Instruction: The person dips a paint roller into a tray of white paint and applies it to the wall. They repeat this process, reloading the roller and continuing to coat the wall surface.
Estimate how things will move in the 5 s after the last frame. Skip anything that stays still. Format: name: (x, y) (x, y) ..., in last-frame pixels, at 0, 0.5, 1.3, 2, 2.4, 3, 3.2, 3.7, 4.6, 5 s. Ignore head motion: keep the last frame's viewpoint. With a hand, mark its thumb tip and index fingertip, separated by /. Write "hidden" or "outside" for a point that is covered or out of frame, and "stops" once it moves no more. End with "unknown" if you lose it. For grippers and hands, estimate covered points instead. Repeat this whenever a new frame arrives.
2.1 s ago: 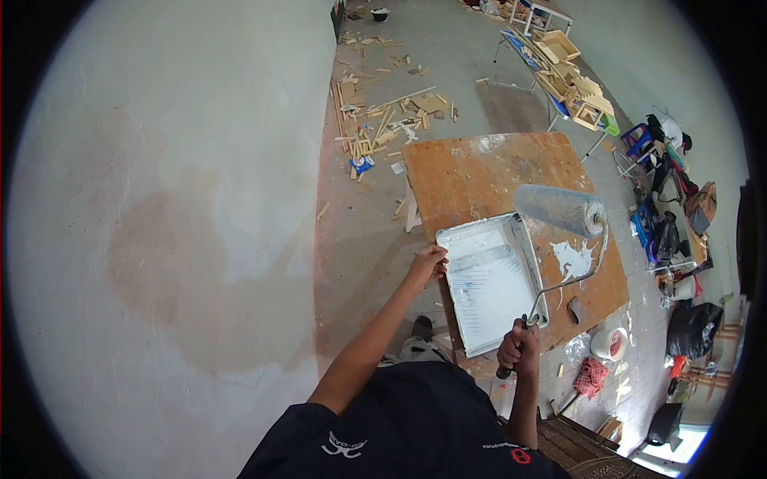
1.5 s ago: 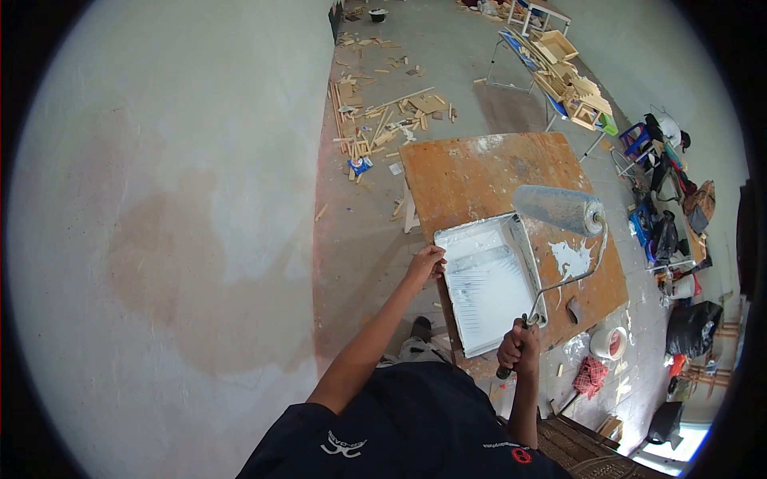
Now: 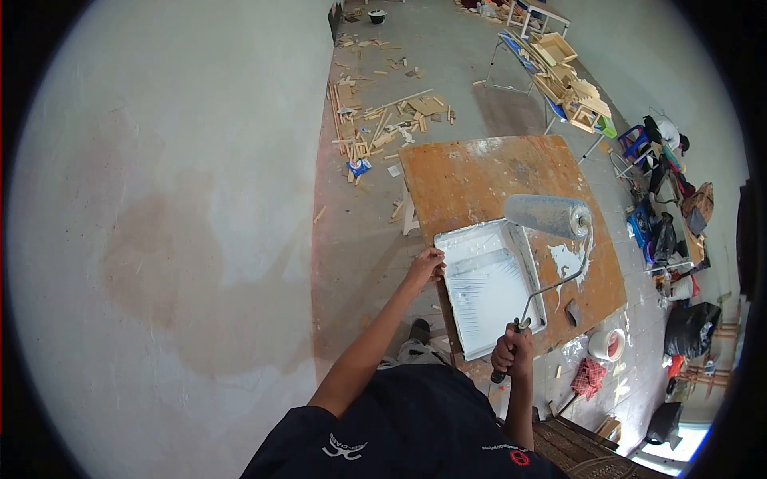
paint roller with blue sleeve: (546, 216) (543, 215) (530, 223) (527, 224) (525, 225) (525, 225) (524, 224) (520, 224) (514, 228) (513, 228)
left hand: (442, 257)/(443, 257) (444, 257)/(443, 258) (444, 258)/(445, 258) (444, 258)/(446, 259) (444, 258)/(446, 259) (443, 254)/(446, 256) (443, 255)/(446, 256) (443, 254)/(446, 256) (431, 239)/(443, 261) (430, 242)/(440, 260)

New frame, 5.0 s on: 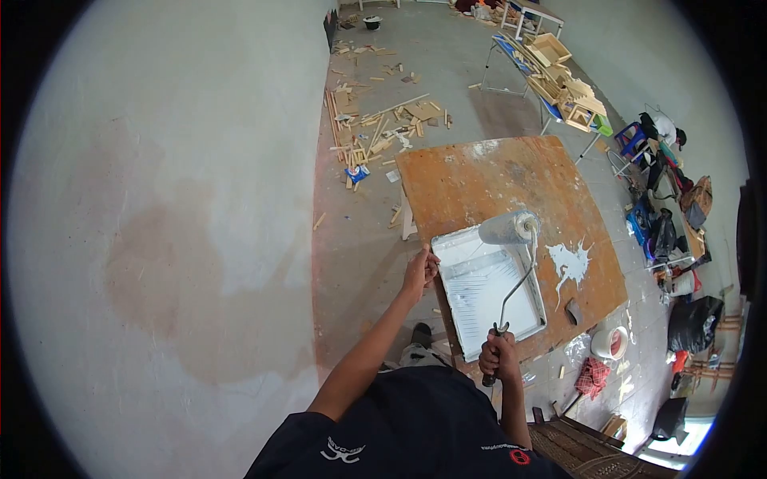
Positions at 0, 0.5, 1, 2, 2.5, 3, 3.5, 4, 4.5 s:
paint roller with blue sleeve: (508, 229) (518, 222) (535, 212) (551, 216) (550, 217) (551, 217) (549, 217) (543, 217) (539, 217)
left hand: (426, 245)/(436, 263) (433, 256)/(433, 263) stops
right hand: (491, 336)/(495, 347) (497, 334)/(500, 349) (505, 337)/(510, 351) (505, 345)/(510, 354) (502, 345)/(508, 354) stops

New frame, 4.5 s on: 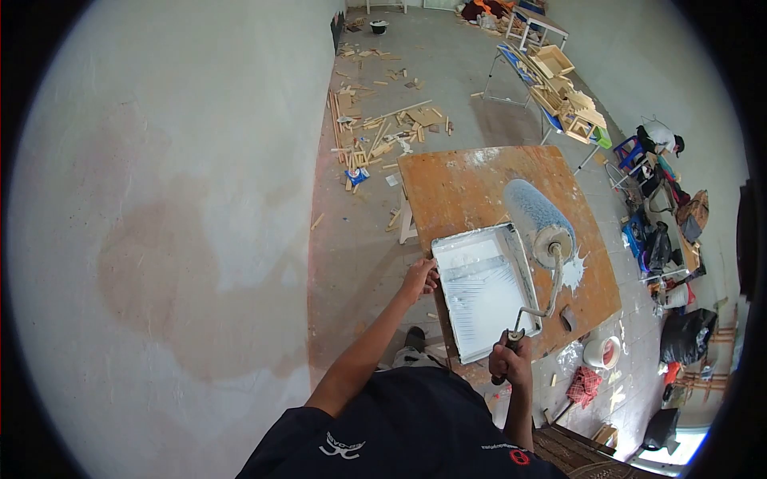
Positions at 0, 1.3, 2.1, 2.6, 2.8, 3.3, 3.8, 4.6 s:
paint roller with blue sleeve: (539, 220) (499, 224) (508, 215) (496, 234) (496, 235) (487, 215) (283, 181) (185, 308)
left hand: (434, 260)/(434, 268) (431, 261)/(431, 269) (428, 263)/(429, 270) (426, 268)/(427, 276) (421, 268)/(423, 276) (394, 269)/(398, 276) (287, 279)/(296, 282) (236, 306)/(247, 296)
right hand: (498, 345)/(504, 352) (489, 332)/(494, 342) (510, 316)/(519, 326) (516, 321)/(524, 321) (518, 316)/(525, 316) (518, 291)/(526, 292) (354, 259)/(366, 250) (243, 296)/(242, 291)

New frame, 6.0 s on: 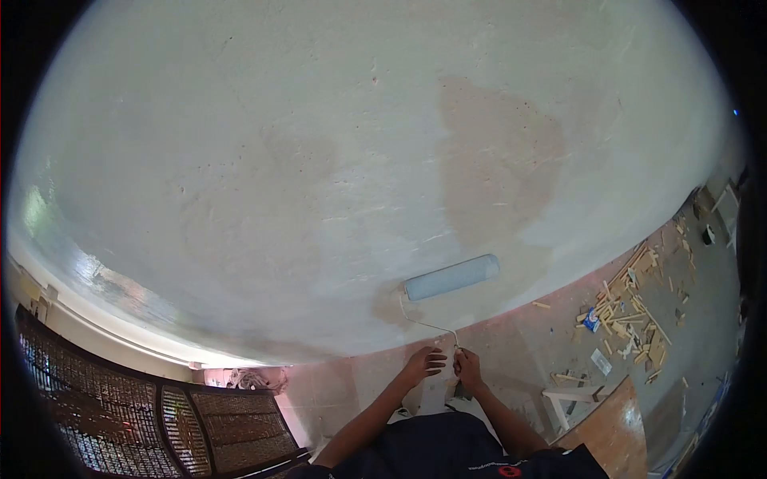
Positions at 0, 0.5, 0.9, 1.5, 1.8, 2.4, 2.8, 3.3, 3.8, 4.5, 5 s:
paint roller with blue sleeve: (452, 277) (470, 249) (475, 252) (512, 224) (590, 152) (534, 235) (582, 173) (547, 250) (574, 207) (553, 259) (547, 269)
left hand: (431, 347)/(440, 351) (427, 354)/(434, 359) (423, 358)/(431, 363) (450, 340)/(456, 345) (484, 326)/(488, 331) (504, 316)/(507, 321) (519, 315)/(521, 321) (515, 321)/(516, 326) (513, 322)/(514, 327) (511, 322)/(511, 327) (507, 317)/(508, 322)
right hand: (458, 349)/(457, 361) (463, 335)/(455, 351) (474, 334)/(467, 350) (490, 315)/(473, 333) (575, 251)/(557, 272) (532, 307)/(523, 324) (592, 260)/(583, 283) (563, 314)/(562, 329) (587, 284)/(587, 302) (567, 312)/(566, 327) (558, 319)/(564, 330)

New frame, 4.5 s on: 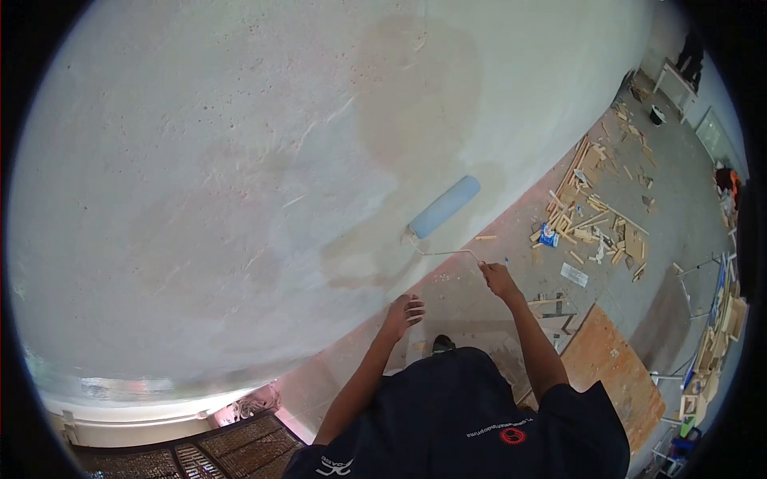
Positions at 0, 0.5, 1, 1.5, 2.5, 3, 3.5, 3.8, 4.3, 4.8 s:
paint roller with blue sleeve: (443, 207) (445, 218) (447, 139) (448, 193) (351, 256) (365, 274) (316, 201) (319, 200) (332, 216) (296, 166)
left hand: (410, 296)/(416, 299) (404, 292)/(410, 294) (418, 272)/(425, 274) (398, 276)/(410, 280) (343, 333)/(352, 332) (325, 346)/(334, 346) (324, 333)/(332, 333) (328, 326)/(339, 326) (327, 325)/(337, 324) (348, 320)/(357, 317)
right hand: (480, 263)/(487, 279) (475, 271)/(488, 280) (492, 226)/(498, 243) (484, 258)/(491, 272) (384, 331)/(394, 336) (400, 329)/(409, 341) (376, 313)/(382, 333) (365, 309)/(370, 330) (374, 311)/(380, 330) (353, 294)/(359, 315)

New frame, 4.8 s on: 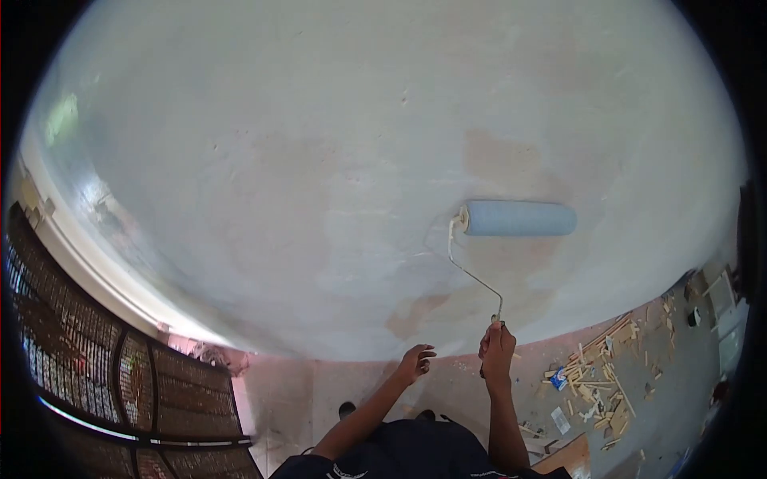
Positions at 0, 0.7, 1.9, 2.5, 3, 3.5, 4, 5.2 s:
paint roller with blue sleeve: (519, 219) (383, 297) (434, 211) (407, 288) (414, 215) (408, 310) (419, 288) (436, 311)
left hand: (425, 346)/(431, 348) (355, 354)/(362, 357) (357, 349)/(365, 351) (384, 362)/(390, 363) (385, 365)/(389, 368) (370, 379)/(374, 383) (384, 380)/(387, 381) (372, 374)/(375, 379)
right hand: (498, 321)/(488, 339) (379, 385)/(381, 392) (397, 322)/(386, 341) (389, 373)/(391, 380) (391, 336)/(392, 355) (395, 380)/(398, 383) (398, 371)/(400, 379) (421, 379)/(420, 384)

